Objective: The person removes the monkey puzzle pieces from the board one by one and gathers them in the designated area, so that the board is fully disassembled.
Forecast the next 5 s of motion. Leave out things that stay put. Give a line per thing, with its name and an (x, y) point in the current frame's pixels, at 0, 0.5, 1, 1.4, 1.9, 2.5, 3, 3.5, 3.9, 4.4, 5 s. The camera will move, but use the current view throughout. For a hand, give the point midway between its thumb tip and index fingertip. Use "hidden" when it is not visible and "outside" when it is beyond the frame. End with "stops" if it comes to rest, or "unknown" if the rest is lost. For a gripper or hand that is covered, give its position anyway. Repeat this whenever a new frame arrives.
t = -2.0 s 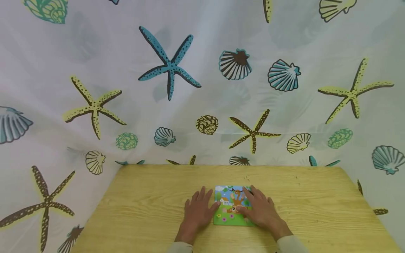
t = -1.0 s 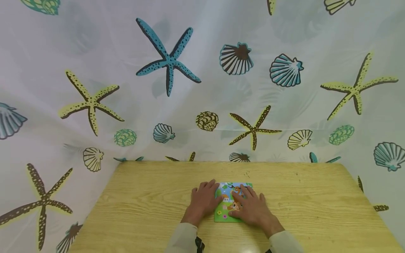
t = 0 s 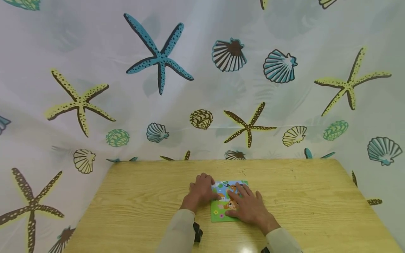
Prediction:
puzzle corner piece with cloud and leaves: (218, 186) (219, 185) (208, 183) (185, 184) (170, 185) stops
left hand: (206, 184) (207, 182) (197, 174) (177, 173) (162, 175) (161, 174) (180, 171) (206, 178) (216, 182) (216, 184) (214, 184)

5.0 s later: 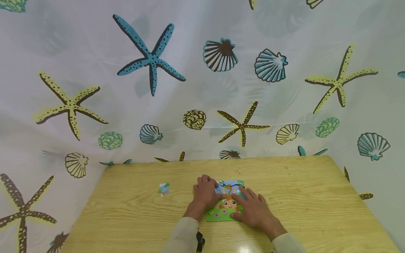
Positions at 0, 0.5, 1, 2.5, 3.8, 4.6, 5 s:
puzzle piece with branch and monkey tail: (225, 186) (225, 186) (213, 182) hidden (183, 185) stops
left hand: (209, 184) (210, 181) (198, 174) (182, 173) (220, 184) (221, 179) (221, 177)

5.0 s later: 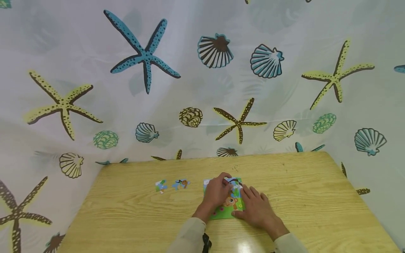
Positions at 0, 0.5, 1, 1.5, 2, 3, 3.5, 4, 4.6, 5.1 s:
puzzle corner piece with branch and sky: (234, 181) (201, 176) (196, 183) stops
puzzle piece with small house: (211, 196) (211, 196) (211, 196) (211, 196) (211, 196) (211, 196) (213, 195) (185, 192) (161, 199) (158, 200)
left hand: (218, 175) (191, 169) (184, 173) (184, 171) (197, 184) (200, 190) (199, 187) (172, 182) (149, 189) (148, 187)

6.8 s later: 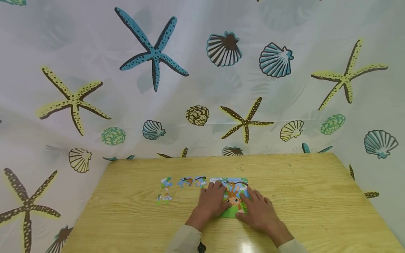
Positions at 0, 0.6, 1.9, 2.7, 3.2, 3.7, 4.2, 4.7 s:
puzzle piece with monkey face: (231, 197) (232, 197) (206, 193) (181, 199) stops
left hand: (216, 189) (217, 189) (192, 180) (173, 186) (196, 191) (214, 193) (225, 187) (225, 189)

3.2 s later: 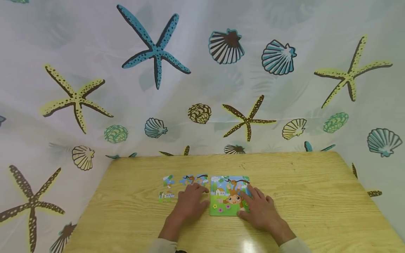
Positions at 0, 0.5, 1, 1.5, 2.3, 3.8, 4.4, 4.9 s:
puzzle piece with monkey ear and bush: hidden hidden (245, 195) (243, 194) (234, 184) hidden hidden hidden
left hand: (198, 189) (216, 191) (227, 186) (226, 187) (218, 178) (204, 191) (207, 198) (207, 199)
right hand: (224, 193) (225, 197) (232, 196) (234, 194) (233, 196) (230, 193) (223, 190) (223, 190)

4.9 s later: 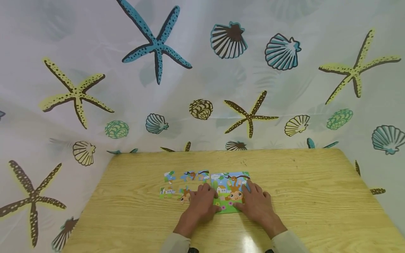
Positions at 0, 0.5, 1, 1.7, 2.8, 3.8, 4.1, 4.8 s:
green puzzle corner piece with flowers: (219, 205) (219, 205) (220, 204) (214, 199) (163, 210) stops
left hand: (208, 195) (209, 195) (209, 195) (201, 187) (156, 194) (211, 191) (216, 192) (219, 195)
right hand: (224, 187) (224, 187) (224, 188) (224, 188) (224, 188) (226, 188) (228, 190) (232, 189)

